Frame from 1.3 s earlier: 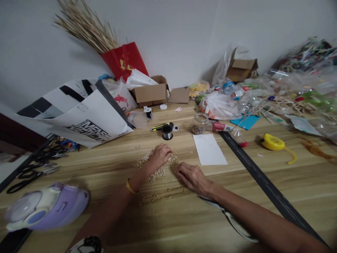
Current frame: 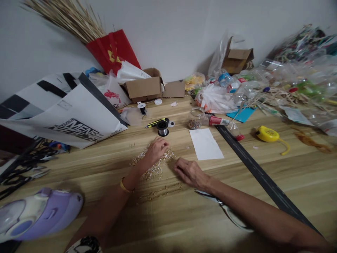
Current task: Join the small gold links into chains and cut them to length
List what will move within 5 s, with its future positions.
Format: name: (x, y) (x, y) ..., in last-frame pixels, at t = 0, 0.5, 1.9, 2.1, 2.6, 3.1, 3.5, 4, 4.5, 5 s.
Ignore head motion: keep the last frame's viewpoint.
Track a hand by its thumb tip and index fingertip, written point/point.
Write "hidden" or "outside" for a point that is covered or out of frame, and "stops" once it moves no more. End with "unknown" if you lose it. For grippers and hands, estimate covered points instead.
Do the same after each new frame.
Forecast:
left hand: (169, 146)/(169, 149) (168, 173)/(165, 173) (169, 179)/(168, 177) (170, 180)/(168, 179) (170, 181)/(167, 180) (170, 182)/(167, 180) (170, 182)/(167, 180) (170, 183)/(168, 180) (171, 181)/(169, 179) (165, 176)/(166, 182)
right hand: (176, 169)/(175, 171) (174, 175)/(174, 178) (174, 179)/(174, 181) (173, 181)/(174, 184) (174, 183)/(175, 185) (174, 184)/(175, 185) (173, 184)/(175, 185) (173, 184)/(174, 185) (172, 181)/(174, 182) (174, 175)/(175, 177)

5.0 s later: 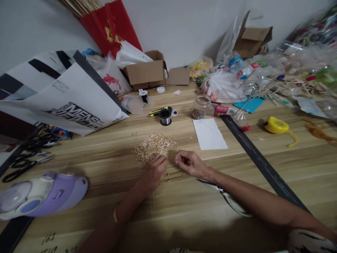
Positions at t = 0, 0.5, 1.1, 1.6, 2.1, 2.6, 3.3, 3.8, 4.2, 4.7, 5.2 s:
left hand: (167, 164)/(168, 170) (167, 164)/(169, 168) (167, 161)/(168, 162) (165, 158)/(164, 160) (168, 163)/(167, 159) (170, 163)/(169, 161) stops

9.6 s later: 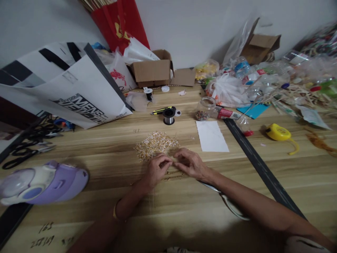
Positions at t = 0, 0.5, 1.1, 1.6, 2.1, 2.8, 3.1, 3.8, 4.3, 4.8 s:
left hand: (171, 162)/(172, 164) (170, 161)/(171, 164) (170, 162)/(172, 164) (171, 162)/(173, 164) (166, 157)/(168, 159) (170, 160)/(170, 163) (168, 159)/(170, 161) (173, 164)/(172, 162) stops
right hand: (176, 164)/(175, 160) (181, 163)/(176, 157) (175, 163)/(175, 164) (175, 163)/(175, 164) (178, 159)/(178, 163) (178, 159)/(178, 162) (178, 160)/(179, 163) (179, 162)/(179, 164) stops

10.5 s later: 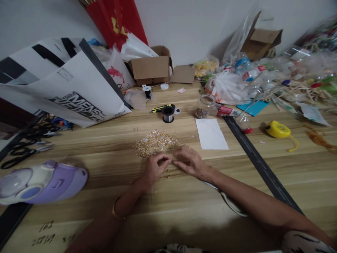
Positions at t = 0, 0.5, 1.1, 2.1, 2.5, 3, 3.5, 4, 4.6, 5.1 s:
left hand: (170, 160)/(172, 162) (171, 161)/(172, 164) (171, 161)/(172, 163) (161, 154)/(162, 155) (162, 157)/(162, 160) (164, 158)/(163, 162) (166, 156)/(165, 158) (173, 159)/(170, 163) stops
right hand: (176, 162)/(175, 157) (175, 162)/(175, 164) (175, 163)/(175, 163) (177, 159)/(177, 160) (177, 159)/(177, 161) (177, 159)/(177, 161) (178, 159)/(177, 161) stops

